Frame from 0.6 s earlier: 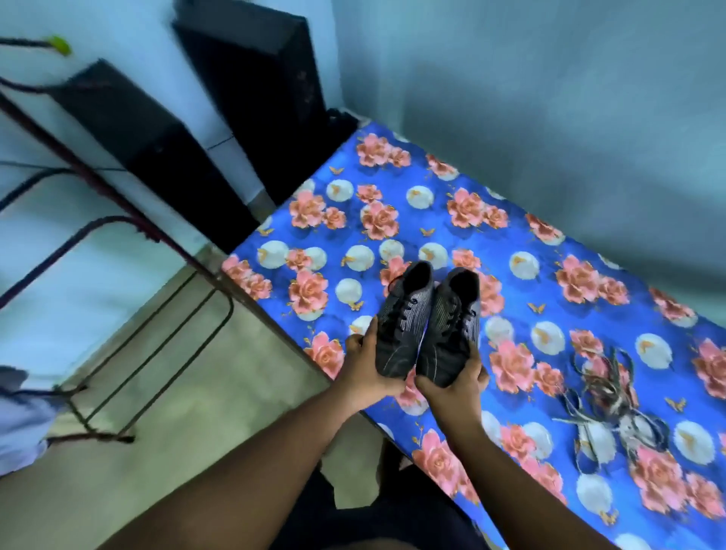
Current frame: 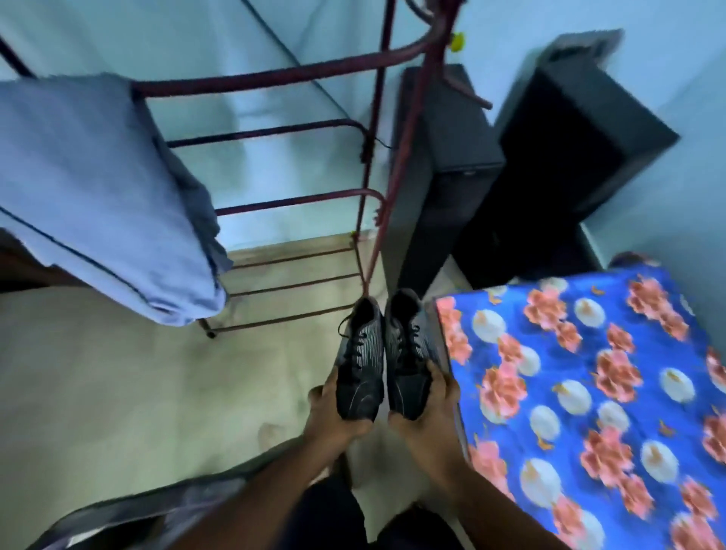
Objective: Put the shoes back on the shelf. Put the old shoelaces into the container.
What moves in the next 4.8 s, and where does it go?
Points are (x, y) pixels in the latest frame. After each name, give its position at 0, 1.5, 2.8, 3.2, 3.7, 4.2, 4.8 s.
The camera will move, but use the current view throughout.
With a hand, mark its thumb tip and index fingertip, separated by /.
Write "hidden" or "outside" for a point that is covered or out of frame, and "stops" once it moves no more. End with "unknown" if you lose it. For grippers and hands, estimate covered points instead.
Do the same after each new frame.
black lace-up shoe: (361, 358) (314, 288) stops
black lace-up shoe: (407, 354) (336, 282) (338, 283) (338, 283) (338, 283) (338, 283) hidden
left hand: (374, 425)/(348, 367) (327, 314)/(310, 297) (320, 324)/(300, 306) (335, 313)/(316, 295) (507, 424)/(489, 373) outside outside
right hand: (388, 415)/(425, 366) (330, 311)/(340, 291) (335, 311)/(350, 299) (385, 315)/(397, 309) (553, 451)/(566, 432) outside outside

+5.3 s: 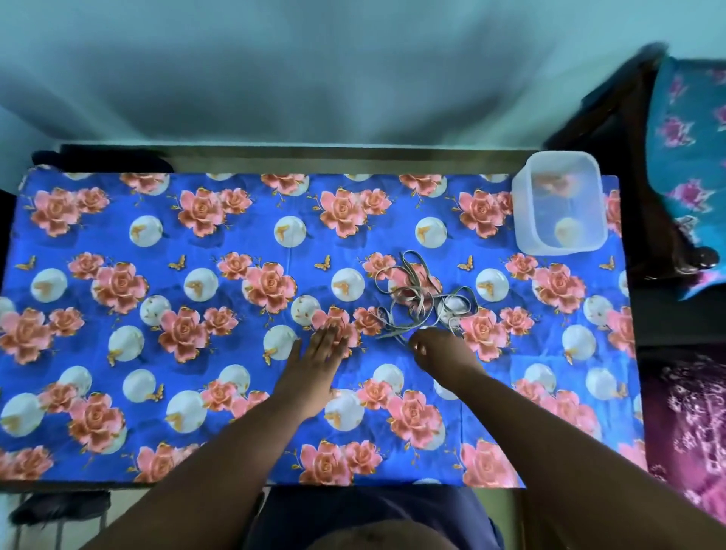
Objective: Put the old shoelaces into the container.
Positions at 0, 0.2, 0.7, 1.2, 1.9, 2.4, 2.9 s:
bundle of grey shoelaces: (420, 301) (411, 291) (416, 307) (459, 318) (462, 316) (519, 244) (541, 201)
left hand: (336, 390)/(341, 333) (336, 400)/(340, 332) (340, 397)/(345, 325) (388, 376)/(392, 317) (410, 376)/(415, 309) (442, 335)/(442, 272) (438, 337)/(441, 272)
right hand: (422, 350)/(414, 348) (421, 294)/(418, 289) (412, 329)/(407, 300) (481, 338)/(477, 317) (481, 350)/(460, 332) (541, 270)/(531, 256) (559, 215)/(546, 208)

